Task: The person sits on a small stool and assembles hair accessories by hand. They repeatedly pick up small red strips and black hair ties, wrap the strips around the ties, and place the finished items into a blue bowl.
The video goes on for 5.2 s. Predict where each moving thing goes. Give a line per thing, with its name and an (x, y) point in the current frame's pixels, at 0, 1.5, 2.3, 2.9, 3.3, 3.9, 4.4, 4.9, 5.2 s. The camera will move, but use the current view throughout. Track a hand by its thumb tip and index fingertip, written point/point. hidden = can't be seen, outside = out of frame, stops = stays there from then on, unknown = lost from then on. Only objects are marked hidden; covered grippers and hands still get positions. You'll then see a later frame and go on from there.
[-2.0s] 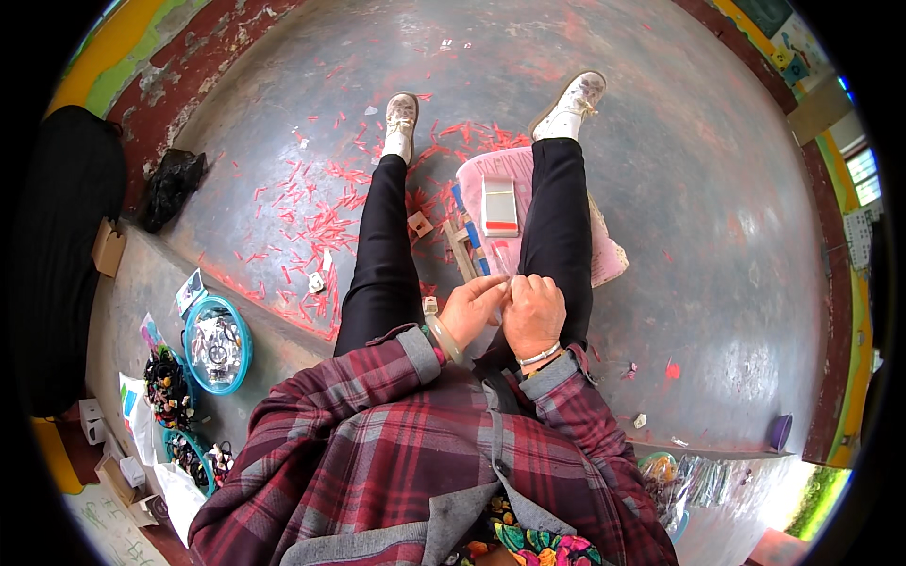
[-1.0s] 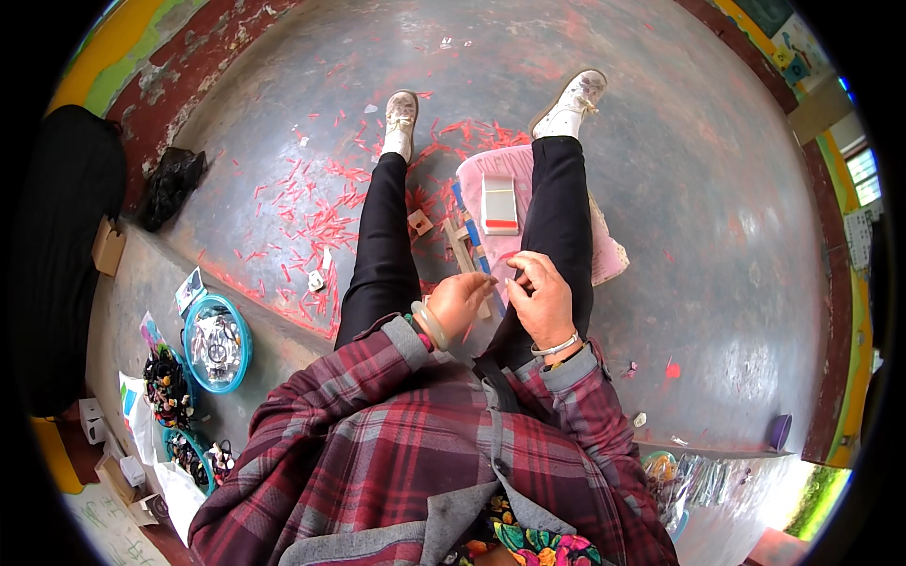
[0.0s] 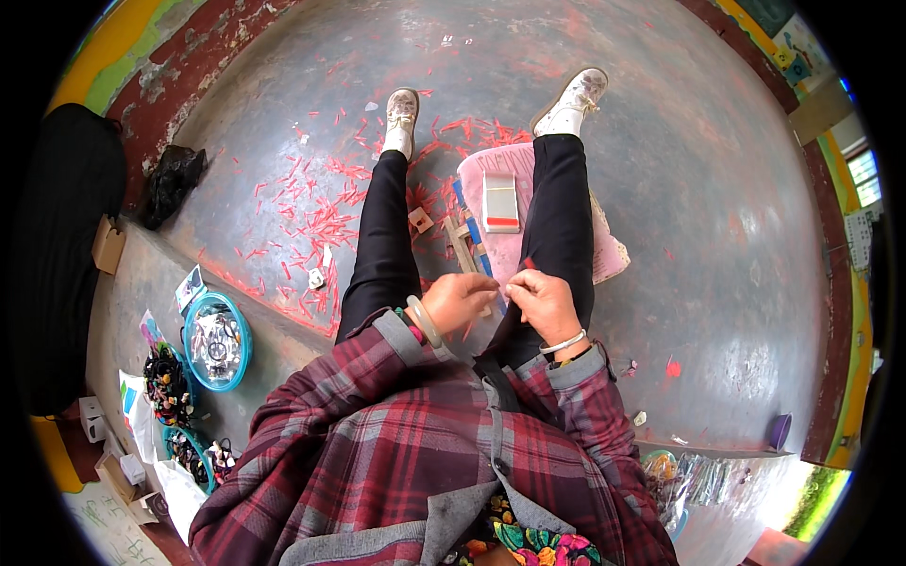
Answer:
left hand: (490, 293)/(493, 287) (474, 285)/(489, 279) (489, 287)/(497, 268) (486, 273)/(494, 273) (481, 277)/(490, 276) (477, 280)/(484, 279) (482, 283)/(491, 284) stops
right hand: (511, 290)/(510, 288) (521, 282)/(503, 279) (506, 295)/(504, 293) (505, 318)/(502, 298) (600, 457)/(601, 449) (596, 464)/(599, 459) (580, 479)/(581, 480) (572, 484)/(578, 482) (592, 493)/(595, 495)

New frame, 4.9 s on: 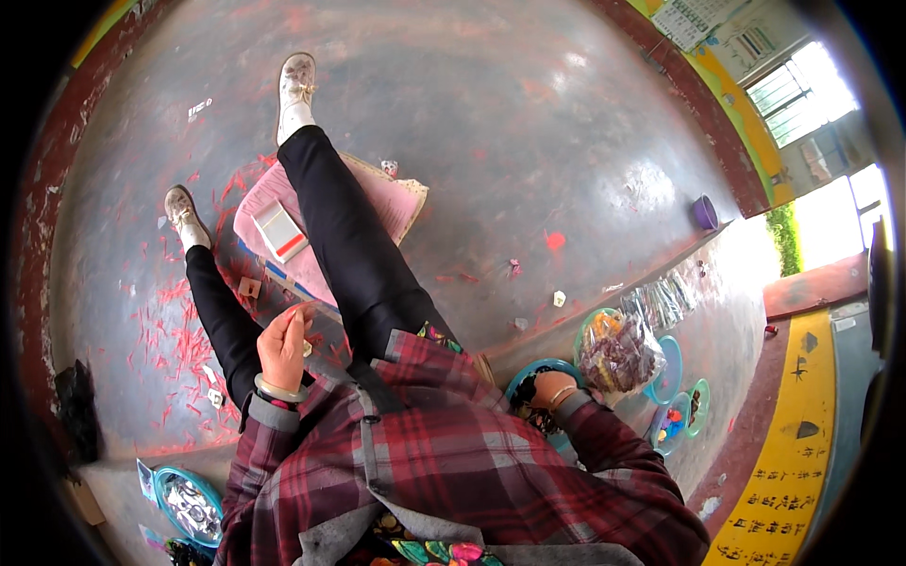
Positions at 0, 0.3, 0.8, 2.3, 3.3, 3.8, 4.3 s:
small clear plastic bag with red strip: (320, 334) (320, 335) (322, 335) (324, 337) (298, 340) (307, 342) (320, 339)
black hair tie with pale charm: hidden hidden hidden (522, 350) (303, 298) (305, 303) (306, 308)
left hand: (296, 313)/(306, 308) (298, 313)/(307, 308) (297, 314)/(308, 306) (304, 317)/(314, 311) (280, 325)/(289, 320) (293, 325)/(297, 323) (303, 326)/(309, 321)
right hand: (537, 397)/(542, 391) (559, 393)/(564, 391) (579, 395)/(584, 395) (540, 353)/(539, 346) (312, 284)/(301, 274) (311, 298)/(306, 285) (311, 307)/(305, 295)

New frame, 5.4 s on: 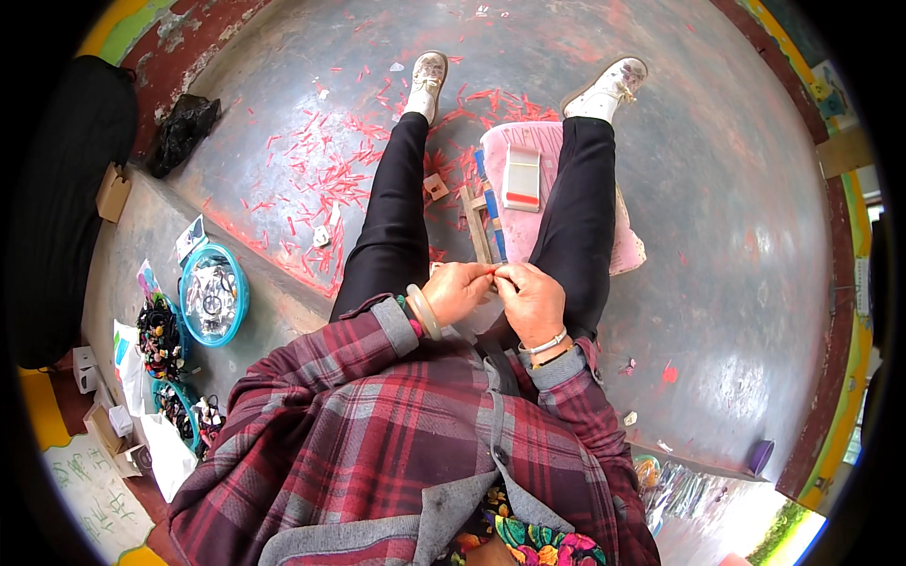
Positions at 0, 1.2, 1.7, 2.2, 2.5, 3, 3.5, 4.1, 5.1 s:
right hand: (503, 277)/(502, 270) (504, 287)/(504, 270) (500, 290)/(501, 274) (499, 287)/(503, 269) (495, 294)/(499, 276) (514, 278)/(516, 270) (501, 289)/(501, 280) (505, 288)/(503, 281) (493, 297)/(490, 292)

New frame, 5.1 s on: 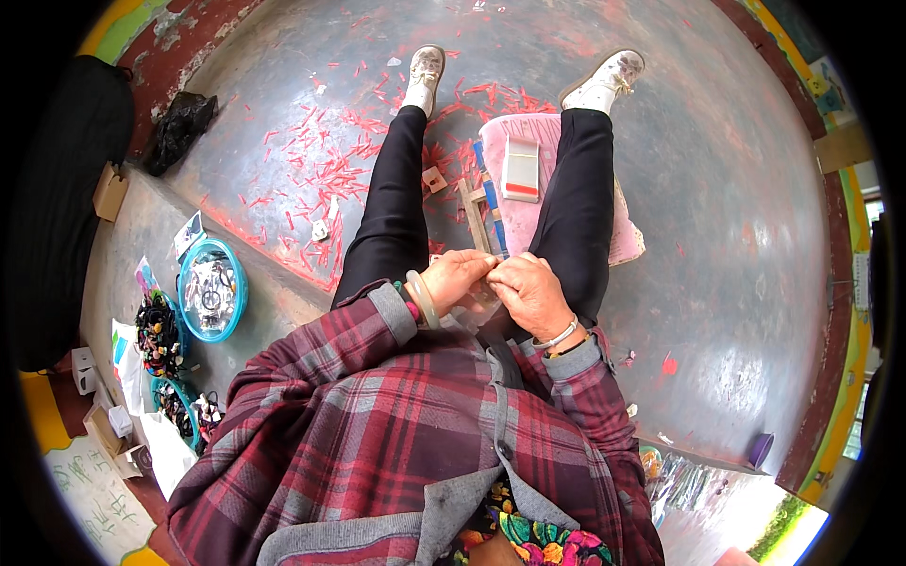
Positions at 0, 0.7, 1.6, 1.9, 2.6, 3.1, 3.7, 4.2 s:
black hair tie with pale charm: hidden (504, 259) (503, 263) (501, 265) (505, 259) (501, 282) (497, 285) (489, 266)
left hand: (489, 259)/(501, 268) (489, 261)/(501, 264) (483, 254)/(489, 264) (481, 260)/(487, 266) (485, 250)/(494, 256) (493, 261)/(500, 267) (494, 262)/(503, 270) (478, 241)/(488, 248)
right hand: (495, 286)/(492, 281) (501, 278)/(500, 264) (499, 282)/(498, 273) unknown

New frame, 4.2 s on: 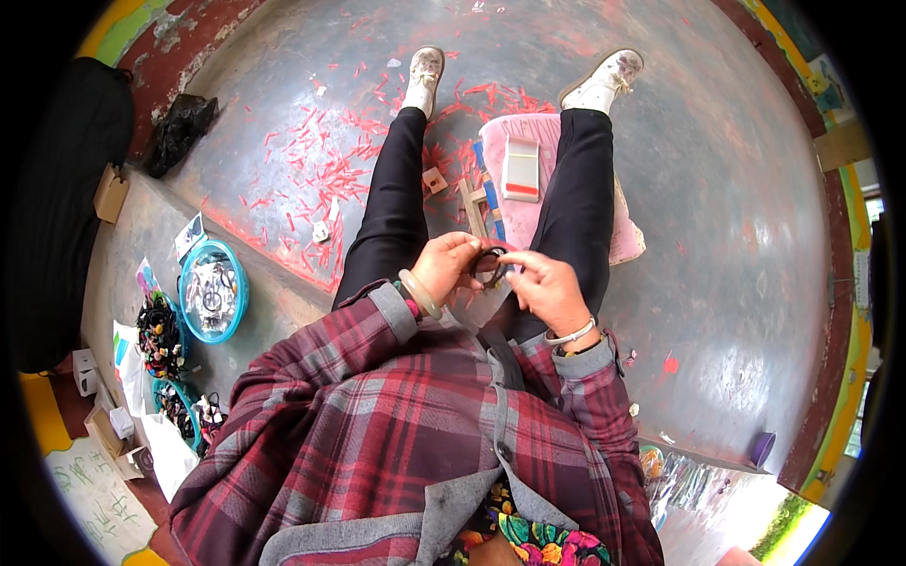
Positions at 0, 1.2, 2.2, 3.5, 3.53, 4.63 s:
small clear plastic bag with red strip: (481, 283) (490, 285) (485, 296) (486, 311) (486, 311) (483, 297)
black hair tie with pale charm: (490, 266) (503, 270) (508, 290) hidden hidden (499, 289)
left hand: (479, 241)/(489, 248) (492, 254)/(499, 256) (502, 269)/(506, 275) (496, 302)/(504, 305) (497, 304)/(504, 307) (495, 265)/(497, 266)
right hand: (513, 278)/(504, 266) (521, 258)/(519, 255) (512, 266)/(508, 260) (497, 287)/(490, 284) (497, 288)/(489, 285) (508, 285)/(505, 281)

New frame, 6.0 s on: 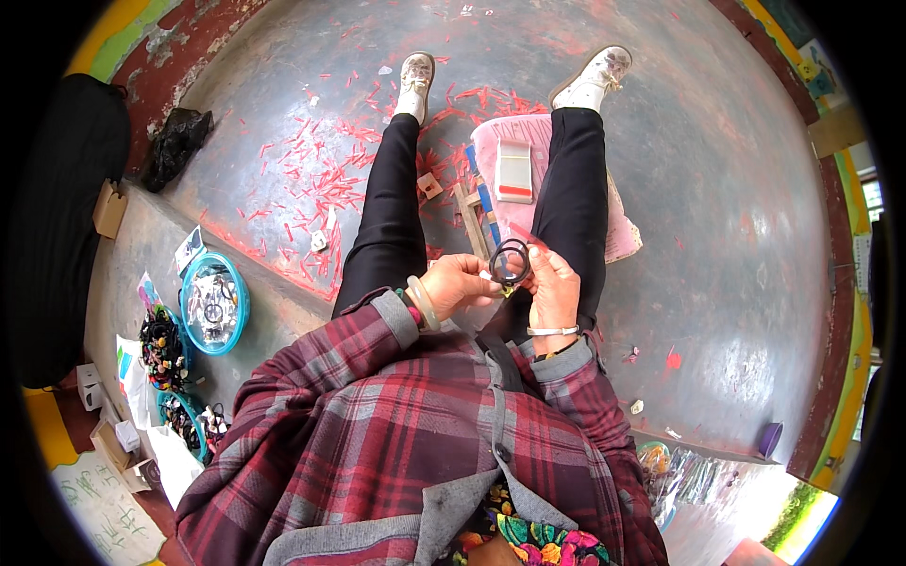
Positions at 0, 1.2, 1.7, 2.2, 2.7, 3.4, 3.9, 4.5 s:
small clear plastic bag with red strip: (504, 272) (509, 252) (495, 250) (490, 237) (486, 247) (483, 251) (483, 260) (477, 254)
black hair tie with pale charm: (510, 265) (515, 251) (502, 248) (494, 231) (490, 244) (485, 248) (486, 254) (479, 250)
left hand: (496, 283)/(495, 278) (478, 254)/(488, 249) (461, 241)/(474, 245) (467, 226)/(472, 211) (478, 218)/(489, 222) (477, 224)/(487, 225) (475, 230)/(485, 229) (469, 229)/(480, 229)
right hand: (536, 249)/(526, 247) (549, 249)/(538, 244) (535, 246)/(525, 241) (513, 216)/(504, 218) (512, 219)/(506, 226) (503, 234)/(502, 235) (509, 232)/(506, 234) (512, 232)/(514, 224)

